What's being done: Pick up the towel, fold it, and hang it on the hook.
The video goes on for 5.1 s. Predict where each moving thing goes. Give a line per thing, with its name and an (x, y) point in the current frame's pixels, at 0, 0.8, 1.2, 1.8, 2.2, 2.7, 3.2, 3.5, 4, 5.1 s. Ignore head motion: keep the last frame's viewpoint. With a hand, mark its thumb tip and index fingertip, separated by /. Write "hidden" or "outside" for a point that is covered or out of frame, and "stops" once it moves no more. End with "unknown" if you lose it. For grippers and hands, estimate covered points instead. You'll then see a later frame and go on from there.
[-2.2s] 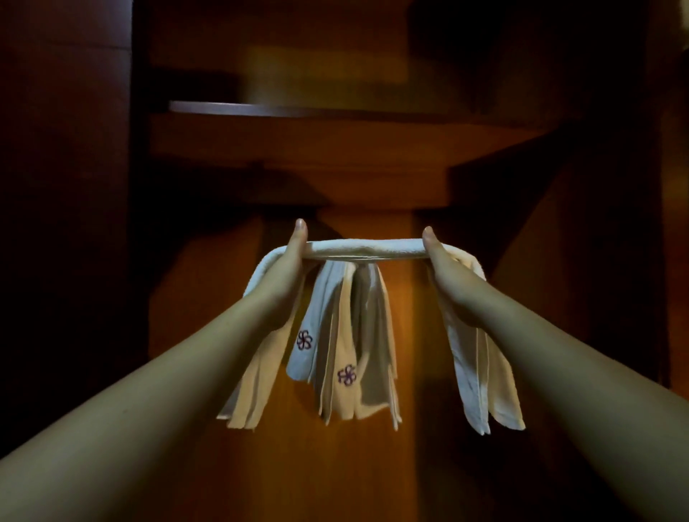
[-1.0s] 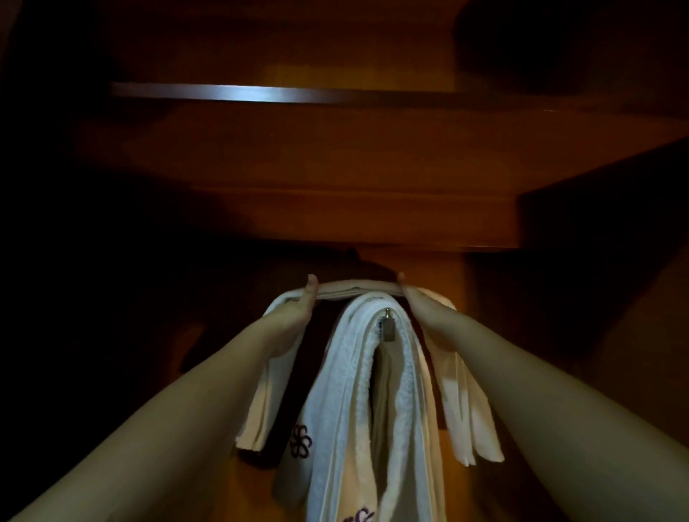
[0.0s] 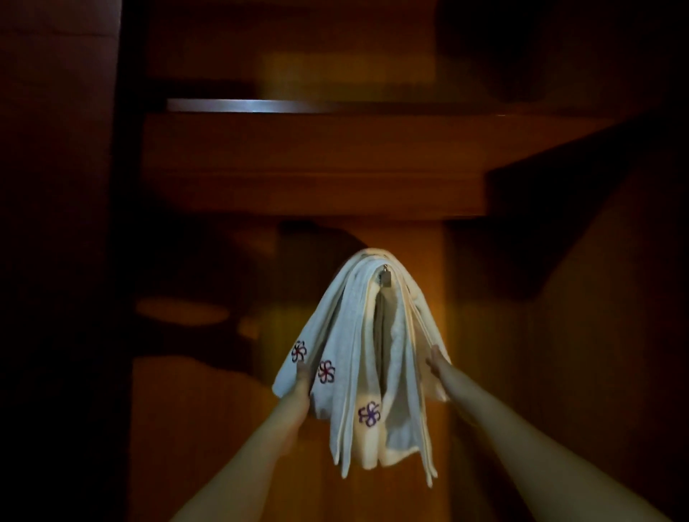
white towel with dark red flower: (318, 317) (326, 357) stops
left hand: (302, 360)/(319, 386) outside unknown
right hand: (431, 344)/(424, 361) outside unknown

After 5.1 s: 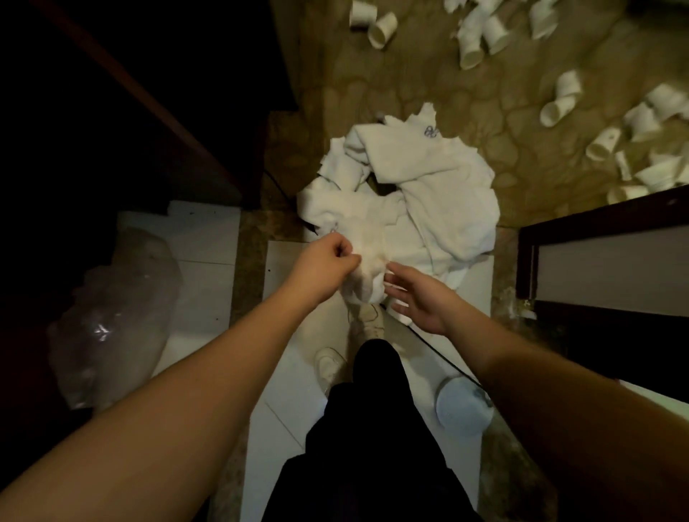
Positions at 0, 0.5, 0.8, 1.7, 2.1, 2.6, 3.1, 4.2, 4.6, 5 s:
white towel with pink flower: (364, 239) (254, 356) (168, 506) hidden hidden hidden hidden hidden hidden hidden
left hand: (357, 257)/(351, 259) (71, 395)/(84, 421) unknown
right hand: (387, 267)/(381, 269) (308, 479)/(325, 390) outside unknown

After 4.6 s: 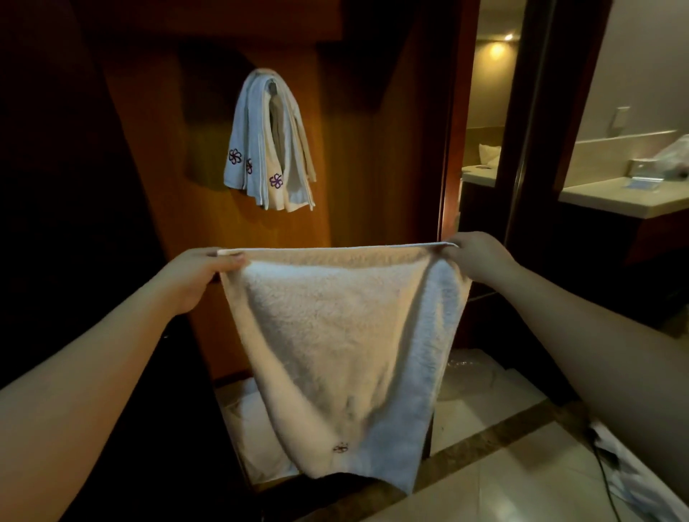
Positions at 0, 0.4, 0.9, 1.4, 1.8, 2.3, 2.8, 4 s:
white towel with pink flower: (347, 350) (326, 368) (362, 423) (362, 419) (354, 416) (333, 422) (344, 399) (341, 403)
left hand: (247, 257)/(249, 262) (249, 263)/(259, 273) (322, 294)/(345, 301) (327, 296)/(359, 307) (343, 318)/(360, 310) (294, 311)/(310, 310) (277, 300)/(287, 298) (286, 298)/(310, 300)
right hand: (442, 245)/(440, 248) (412, 274)/(406, 256) (344, 314)/(334, 307) (333, 312)/(331, 313) (334, 302)/(339, 305) (395, 345)/(404, 343) (388, 312)/(384, 285) (411, 271)/(379, 279)

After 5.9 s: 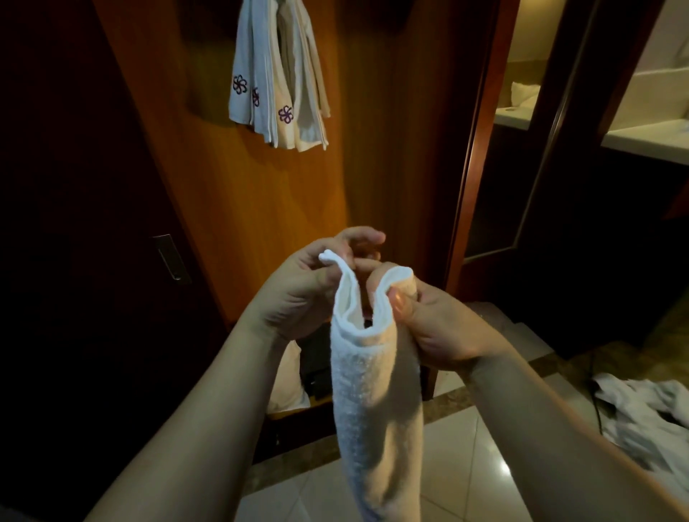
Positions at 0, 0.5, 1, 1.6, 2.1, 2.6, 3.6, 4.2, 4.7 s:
white towel with pink flower: hidden (368, 365) (404, 356) (387, 366) (361, 345) (366, 314) (356, 311) (355, 327) (380, 284)

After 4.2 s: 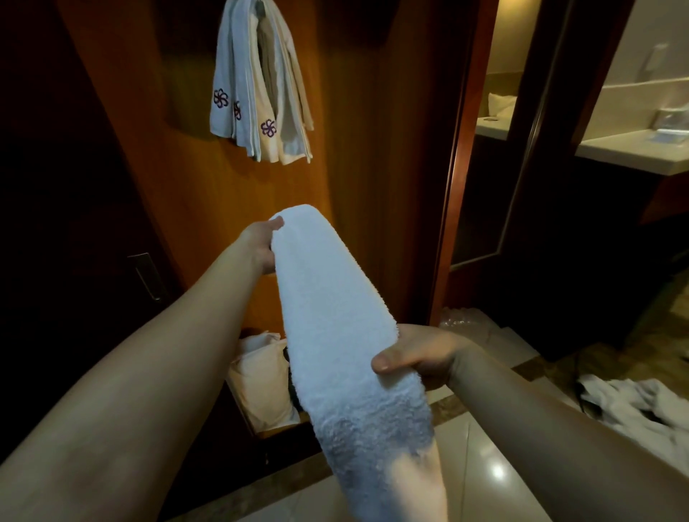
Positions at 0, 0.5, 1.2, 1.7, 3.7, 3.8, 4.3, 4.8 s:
white towel with pink flower: (344, 350) (369, 307) (380, 208) (389, 205) (397, 245) (393, 242) (372, 172) (285, 116)
left hand: (290, 225)/(288, 229) (290, 247)/(300, 257) (364, 284)/(347, 244) (319, 310)/(327, 303) (281, 325)/(270, 313) (281, 343)/(276, 314) (312, 319)/(307, 310) (282, 151)/(321, 159)
right hand: (363, 369)/(326, 357) (363, 267)/(351, 266) (379, 189)/(390, 202) (413, 153)/(419, 180) (474, 207)/(452, 211) (473, 208)/(446, 201) (405, 138)/(389, 162) (316, 73)/(305, 105)

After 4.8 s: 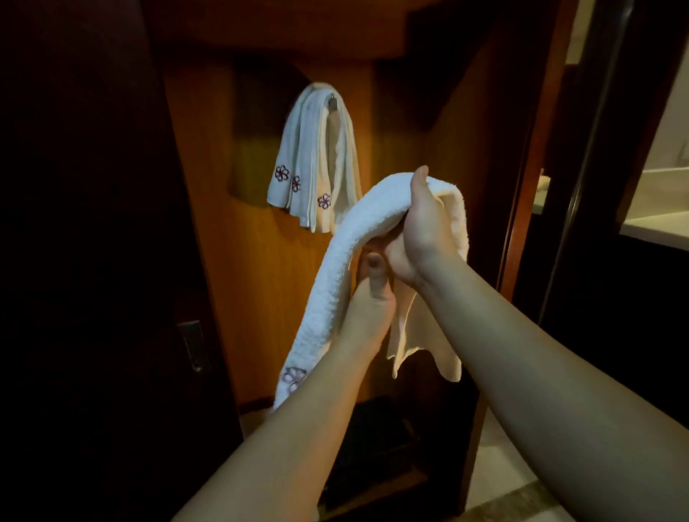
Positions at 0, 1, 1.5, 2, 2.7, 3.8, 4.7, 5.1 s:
white towel with pink flower: (377, 207) (320, 86) (317, 65) (312, 78) (319, 81) (289, 125) (294, 164) hidden
left hand: (382, 245)/(413, 250) (281, 70)/(305, 93) (290, 43)/(310, 67) (285, 65)/(289, 82) (274, 85)/(304, 101) (281, 172)/(292, 190) (407, 346)/(400, 339) (539, 407)/(528, 407)
right hand: (411, 169)/(387, 193) (357, 72)/(362, 88) (344, 54)/(346, 69) (334, 69)/(323, 93) (354, 81)/(331, 98) (358, 159)/(354, 178) (462, 374)/(471, 366) (602, 470)/(605, 467)

